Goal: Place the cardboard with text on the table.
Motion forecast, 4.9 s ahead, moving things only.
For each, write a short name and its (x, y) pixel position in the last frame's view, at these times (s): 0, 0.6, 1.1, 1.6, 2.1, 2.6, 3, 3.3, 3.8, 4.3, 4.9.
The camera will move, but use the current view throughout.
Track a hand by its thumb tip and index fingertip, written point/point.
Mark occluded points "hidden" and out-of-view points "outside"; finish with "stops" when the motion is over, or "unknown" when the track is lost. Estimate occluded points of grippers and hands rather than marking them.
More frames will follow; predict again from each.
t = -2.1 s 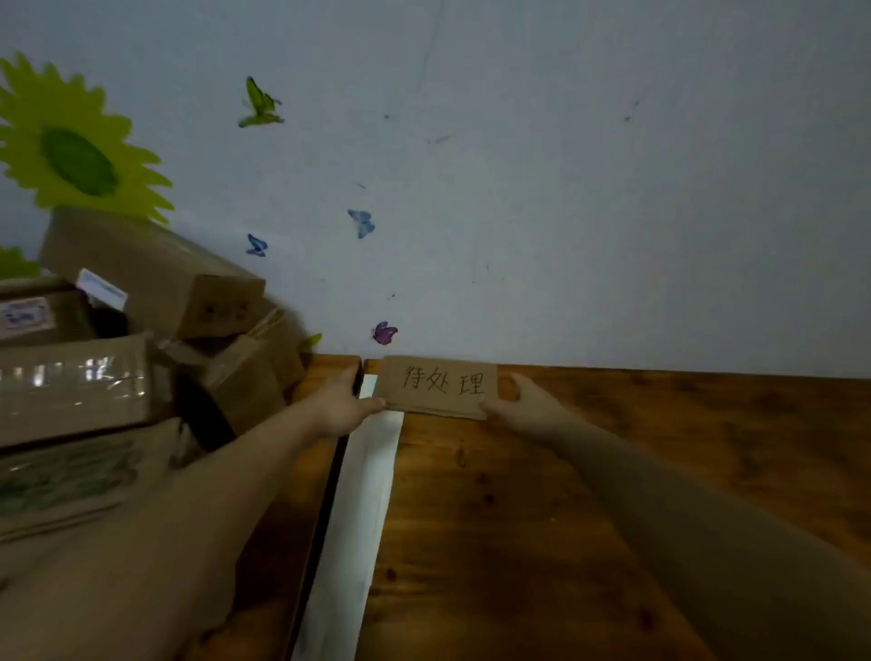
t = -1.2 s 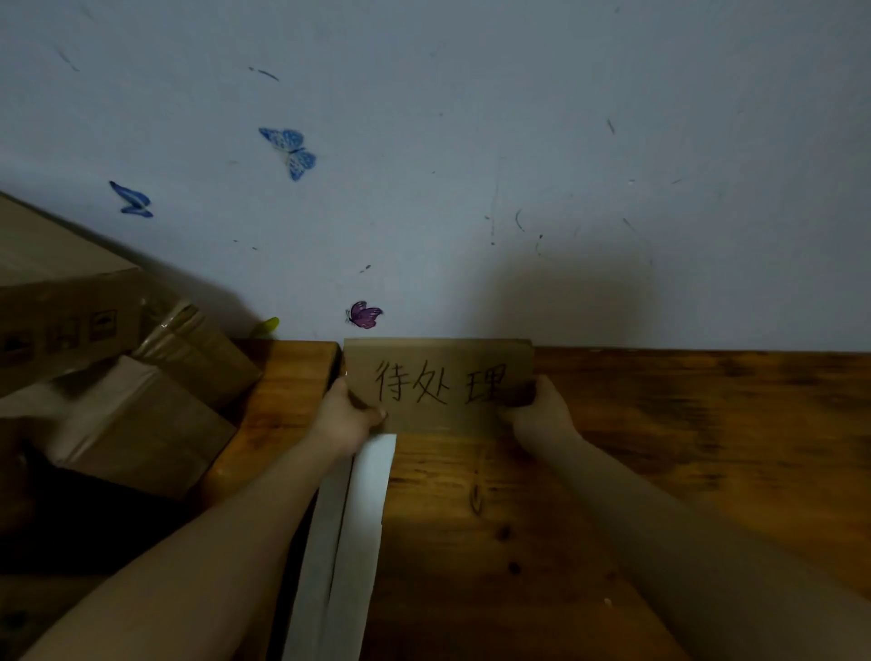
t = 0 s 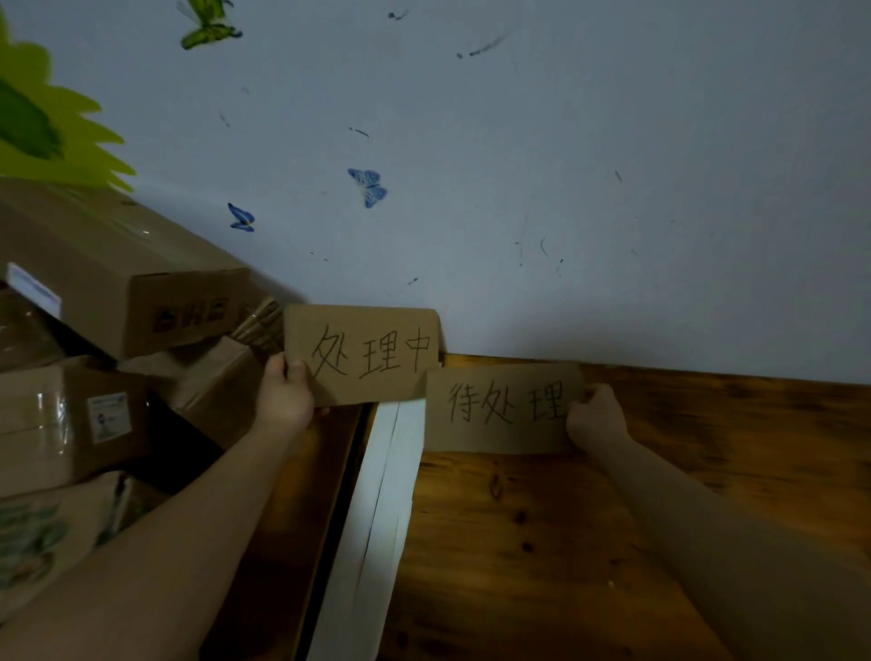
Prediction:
cardboard sign reading 待处理: (506, 408) (511, 402) (504, 396) (498, 389) (492, 383) stops
cardboard sign reading 处理中: (363, 354) (360, 353) (456, 369) (597, 379) (680, 444) (699, 419) (720, 406) (729, 414) stops
cardboard sign reading 已完成: hidden hidden hidden (497, 372) (549, 365) (555, 368) (591, 385) (716, 404) outside outside outside
left hand: (298, 357)/(302, 344) (295, 355)/(299, 342) (369, 364)/(380, 358) (463, 366)/(474, 361) (474, 382)/(462, 367) (482, 385)/(465, 369) (513, 398)/(494, 385) (610, 403)/(606, 390) (716, 407)/(713, 400) (833, 400)/(828, 402) (842, 410)/(827, 407)
right hand: (573, 403)/(584, 389) (505, 429)/(509, 396) (507, 376)/(525, 368) (713, 393)/(693, 387) (766, 441)/(777, 431) (748, 451)/(741, 421) (771, 438)/(769, 401) (766, 413)/(743, 411) outside outside outside

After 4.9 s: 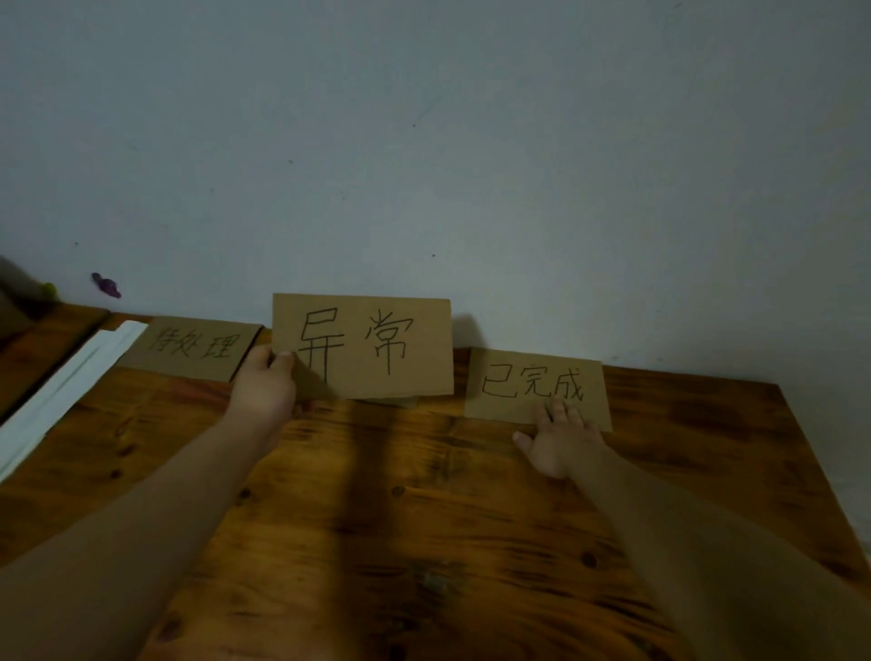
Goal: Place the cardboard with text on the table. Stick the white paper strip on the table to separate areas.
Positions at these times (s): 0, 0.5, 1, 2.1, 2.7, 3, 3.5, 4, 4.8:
cardboard sign reading 已完成: (538, 388) (493, 392) stops
cardboard sign reading 异常: (363, 346) (466, 388) (704, 448) (740, 408) (697, 413) stops
white paper strip: (48, 416) (48, 416) (48, 416) (48, 416) (48, 416) (48, 416) (48, 416) (48, 416) outside
left hand: (287, 350)/(294, 349) (391, 407)/(386, 359) (640, 466)/(626, 410) (701, 434)/(671, 389) (250, 508)/(217, 422) outside outside outside outside
right hand: (516, 429)/(542, 397) (534, 414)/(565, 364) (758, 508)/(787, 454) (760, 442)/(767, 407) (417, 462)/(447, 395) (18, 558)/(109, 451) outside outside outside

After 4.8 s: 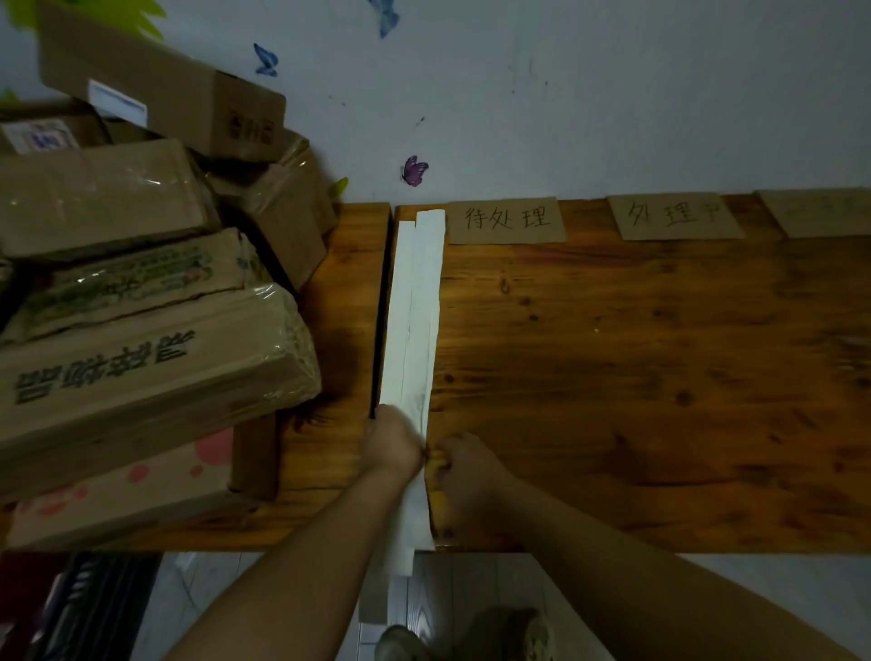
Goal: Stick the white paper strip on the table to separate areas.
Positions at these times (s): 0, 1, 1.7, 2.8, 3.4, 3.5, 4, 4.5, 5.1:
white paper strip: (412, 375) (523, 424) (742, 317) (654, 349) (644, 353) stops
white paper strip: hidden (399, 311) (399, 311) (399, 311) (395, 365) (394, 363) (411, 372) (408, 390) (695, 359)
left hand: (411, 438)/(389, 420) (509, 303)/(503, 290) (695, 195)/(671, 186) (581, 305)/(557, 269) (434, 400)/(414, 387) (427, 393)/(405, 377) (409, 398)/(400, 391) (408, 344)/(410, 329) (754, 240)/(742, 224)
right hand: (441, 464)/(437, 441) (527, 429)/(524, 418) (731, 380)/(751, 385) (656, 390)/(644, 364) (469, 463)/(477, 437) (462, 466)/(472, 439) (458, 466)/(472, 439) (427, 403)/(432, 393) (750, 365)/(734, 362)

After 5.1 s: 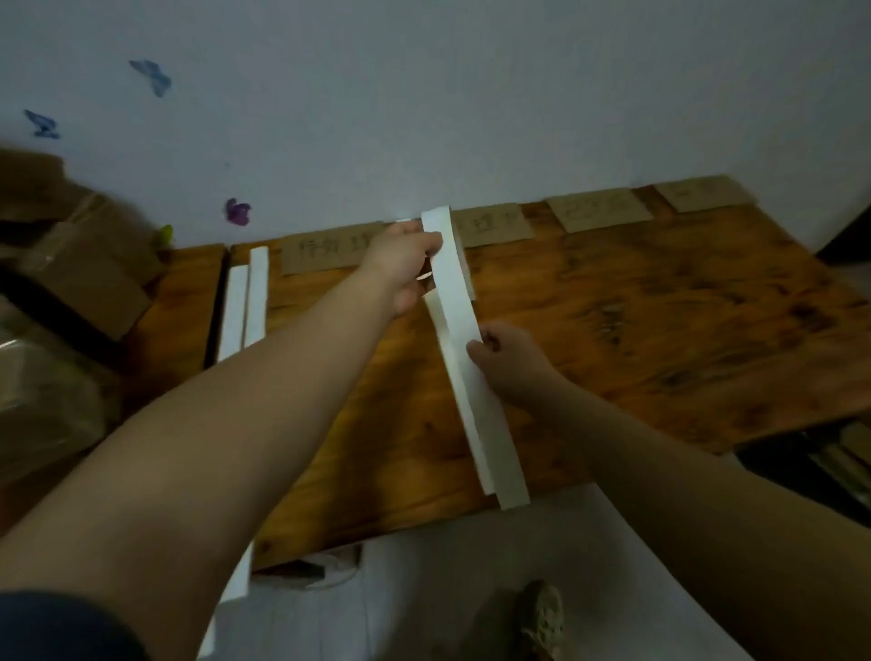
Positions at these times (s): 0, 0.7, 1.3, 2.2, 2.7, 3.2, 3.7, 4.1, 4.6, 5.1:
white paper strip: (465, 343) (629, 256) (621, 299) (614, 307) (591, 303) stops
white paper strip: (255, 327) (255, 327) (255, 327) (255, 327) (255, 327) (255, 327) (255, 327) (292, 390) (295, 381) (291, 381)
left hand: (440, 244)/(438, 232) (588, 189)/(578, 170) (598, 292)/(582, 262) (583, 294)/(560, 262) (406, 347)/(369, 317) (242, 447)/(207, 412) (221, 463)/(221, 452) (234, 462)/(229, 439) (263, 483)/(269, 443) (258, 488)/(243, 438)
right hand: (464, 341)/(461, 340) (617, 290)/(613, 282) (630, 335)/(615, 311) (626, 339)/(611, 318) (479, 336)/(471, 312) (310, 418)/(320, 392) (261, 485)/(280, 465) (257, 523)/(268, 461) (283, 499)/(304, 470) (289, 502)/(308, 488)

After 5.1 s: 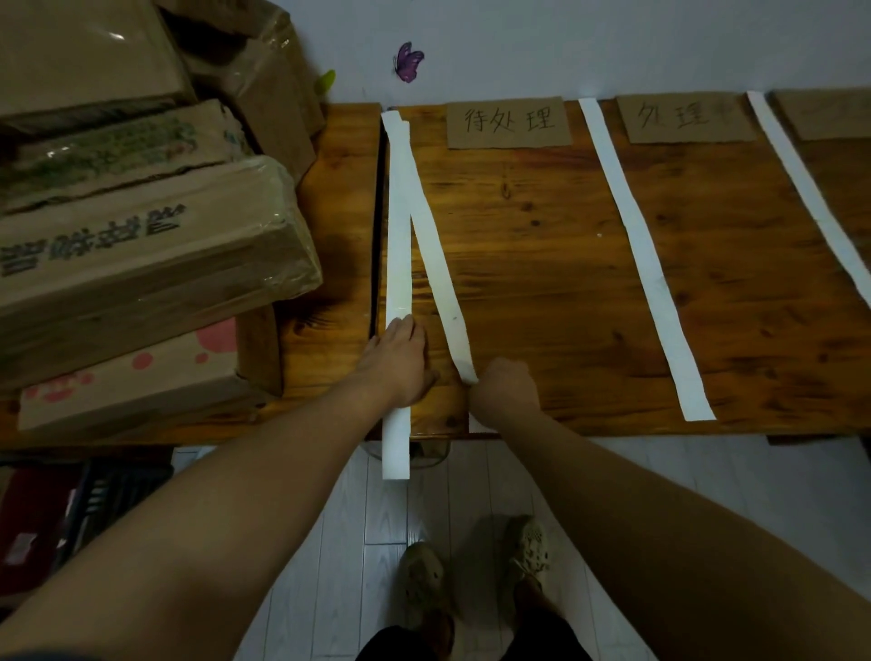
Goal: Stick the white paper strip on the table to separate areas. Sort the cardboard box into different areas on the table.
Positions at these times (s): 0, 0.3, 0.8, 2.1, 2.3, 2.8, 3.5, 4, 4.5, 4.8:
white paper strip: (438, 270) (440, 255) (555, 298) outside outside outside outside outside stops
left hand: (439, 367)/(421, 315) (451, 308)/(440, 312) (577, 254)/(570, 253) outside outside outside outside (852, 175)/(776, 133) (459, 263)/(342, 189) outside
right hand: (473, 386)/(487, 377) (472, 357)/(506, 318) (589, 372)/(590, 361) outside outside outside outside outside (594, 198)/(548, 153) (237, 136)/(218, 85)

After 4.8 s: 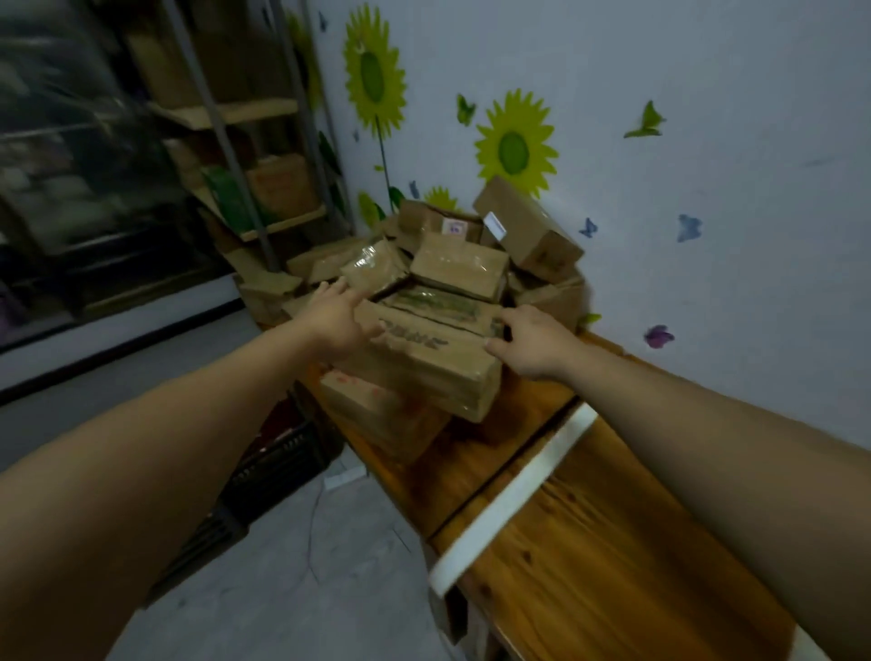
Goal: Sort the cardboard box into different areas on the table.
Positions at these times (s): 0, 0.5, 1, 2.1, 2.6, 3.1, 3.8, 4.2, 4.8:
small taped cardboard box with shipping label: (374, 268) (374, 270) (371, 266) (372, 230) (403, 255) (526, 286) hidden hidden hidden
left hand: (385, 321)/(366, 279) (350, 243)/(343, 253) (345, 243)/(351, 255) (309, 188)/(338, 205) (324, 223)/(351, 223) (426, 247)/(450, 224) outside unknown
right hand: (477, 336)/(492, 312) (380, 264)/(397, 244) (350, 249)/(378, 227) (384, 227)/(406, 208) (371, 277)/(439, 239) (511, 355)/(623, 275) unknown

